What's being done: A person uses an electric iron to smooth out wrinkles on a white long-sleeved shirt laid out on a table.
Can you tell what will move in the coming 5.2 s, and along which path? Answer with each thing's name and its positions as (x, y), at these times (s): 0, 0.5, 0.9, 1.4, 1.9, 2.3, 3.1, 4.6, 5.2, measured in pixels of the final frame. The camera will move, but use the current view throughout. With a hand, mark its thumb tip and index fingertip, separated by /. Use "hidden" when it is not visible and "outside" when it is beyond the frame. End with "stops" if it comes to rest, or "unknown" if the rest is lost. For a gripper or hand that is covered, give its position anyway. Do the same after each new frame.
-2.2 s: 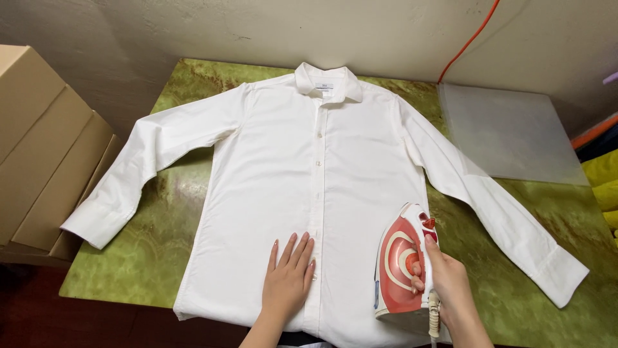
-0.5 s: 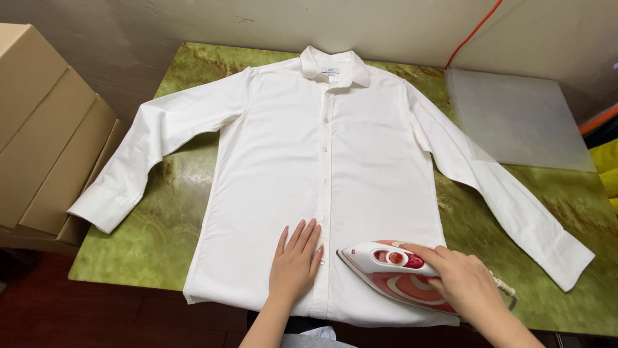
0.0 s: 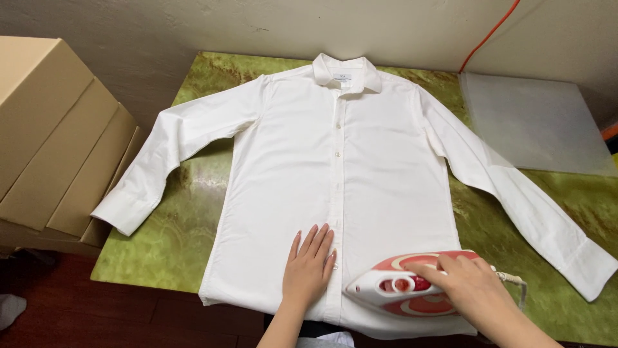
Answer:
red and white electric iron: (410, 284) (416, 283) (419, 282) (405, 248) (379, 232) (377, 205) (423, 208) (401, 205) (376, 145)
left hand: (333, 254)/(332, 231) (334, 254)/(332, 231) (332, 254)/(331, 232) (330, 239)/(331, 227) (334, 203)/(325, 220) (336, 205)/(325, 218) (338, 223)/(327, 221) (315, 210)/(308, 187) (314, 210)/(308, 185)
right hand: (444, 286)/(406, 266) (455, 287)/(417, 261) (447, 294)/(419, 263) (414, 235)/(407, 209) (384, 222)/(383, 195) (384, 192)/(395, 170) (433, 193)/(439, 177) (410, 195)/(398, 173) (381, 125)/(381, 112)

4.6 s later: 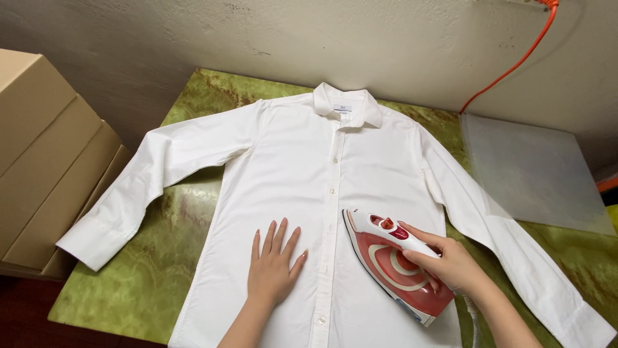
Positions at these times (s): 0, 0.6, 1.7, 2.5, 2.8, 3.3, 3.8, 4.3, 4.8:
red and white electric iron: (398, 263) (375, 193) (399, 235) (406, 191) (419, 264) (434, 285) (430, 310) (411, 296) (311, 257)
left hand: (305, 254)/(299, 228) (304, 254)/(299, 227) (304, 254)/(298, 227) (303, 254)/(297, 227) (302, 256)/(297, 229) (296, 272)/(280, 243) (271, 311)/(256, 281) (286, 273)/(270, 245) (234, 237)/(234, 214)
right hand: (408, 254)/(396, 226) (381, 175)/(382, 158) (405, 222)/(400, 199) (413, 170)/(422, 158) (427, 261)/(430, 229) (445, 270)/(449, 250) (438, 304)/(427, 267) (415, 296)/(419, 299) (318, 264)/(317, 247)

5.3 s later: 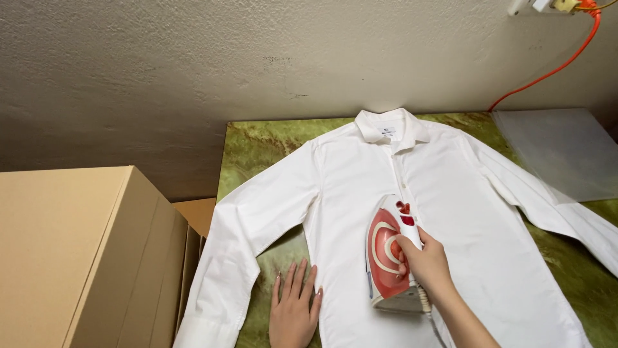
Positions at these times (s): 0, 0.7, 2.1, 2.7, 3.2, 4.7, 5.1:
red and white electric iron: (393, 251) (378, 245) (362, 174) (367, 222) (357, 265) (416, 340) outside
left hand: (320, 291)/(315, 265) (317, 269)/(315, 252) (313, 258)/(310, 238) (312, 260)/(309, 239) (313, 262)/(309, 241) (315, 305)/(313, 279) (315, 304)/(311, 279)
right hand: (398, 243)/(400, 250) (387, 223)/(385, 234) (365, 157)/(368, 164) (370, 207)/(365, 209) (360, 253)/(344, 237) (422, 329)/(411, 306) outside/(402, 342)

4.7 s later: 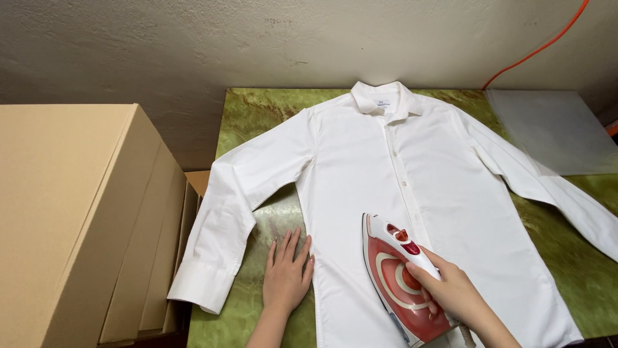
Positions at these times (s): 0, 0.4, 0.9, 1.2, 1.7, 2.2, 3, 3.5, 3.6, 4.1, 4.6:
red and white electric iron: (406, 278) (394, 308) (344, 319) (349, 314) (346, 311) (379, 268) (356, 247) (368, 225) (363, 218) (344, 216) (349, 215)
left hand: (312, 259)/(310, 236) (311, 257)/(308, 236) (306, 255)/(304, 236) (304, 255)/(302, 236) (312, 259)/(302, 235) (310, 258)/(301, 236) (312, 257)/(301, 236) (309, 256)/(300, 235) (308, 256)/(300, 236) (308, 255)/(300, 236) (298, 261)/(306, 238)
right hand: (411, 266)/(402, 251) (400, 301)/(393, 282) (352, 330)/(349, 286) (354, 316)/(362, 280) (348, 315)/(363, 277) (388, 254)/(386, 253) (359, 238)/(358, 237) (376, 207)/(372, 208) (370, 204)/(367, 206) (347, 208)/(330, 192) (351, 200)/(348, 203)

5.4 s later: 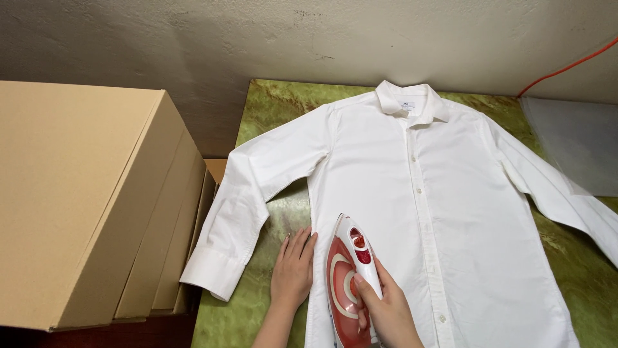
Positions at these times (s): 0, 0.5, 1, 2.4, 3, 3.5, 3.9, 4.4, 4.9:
red and white electric iron: (351, 282) (346, 283) (354, 291) (404, 280) (422, 290) (416, 292) (412, 291) (391, 279) (386, 286)
left hand: (306, 258)/(315, 235) (310, 256)/(313, 232) (319, 275)/(319, 250) (348, 270)/(339, 243) (372, 281)/(366, 253) (299, 282)/(293, 256) (313, 279)/(291, 251) (352, 286)/(350, 258) (337, 271)/(333, 247)
right hand: (356, 275)/(358, 250) (351, 277)/(345, 246) (358, 282)/(356, 255) (423, 276)/(414, 262) (441, 290)/(447, 266) (437, 284)/(430, 276) (430, 285)/(428, 267) (410, 275)/(419, 252) (394, 278)/(385, 248)

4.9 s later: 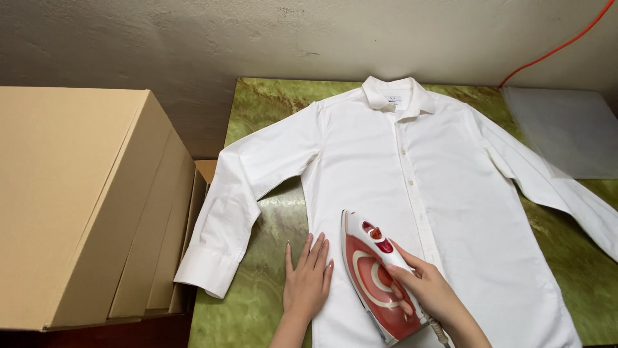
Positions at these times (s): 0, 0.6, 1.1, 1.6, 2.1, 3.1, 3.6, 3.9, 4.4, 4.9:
red and white electric iron: (380, 275) (398, 302) (348, 323) (367, 316) (384, 302) (508, 298) (526, 323) (547, 294) (550, 286) (536, 253)
left hand: (332, 264)/(328, 241) (322, 264)/(327, 242) (313, 262)/(313, 238) (319, 264)/(320, 243) (326, 273)/(318, 249) (431, 294)/(414, 262) (443, 298)/(435, 265) (443, 299)/(442, 270) (442, 296)/(443, 270) (428, 291)/(428, 267)
right hand: (388, 266)/(378, 238) (416, 294)/(408, 274) (354, 333)/(355, 282) (373, 314)/(383, 278) (387, 293)/(380, 254) (524, 298)/(501, 265) (539, 326)/(513, 285) (562, 287)/(550, 259) (566, 280)/(545, 250) (554, 234)/(542, 231)

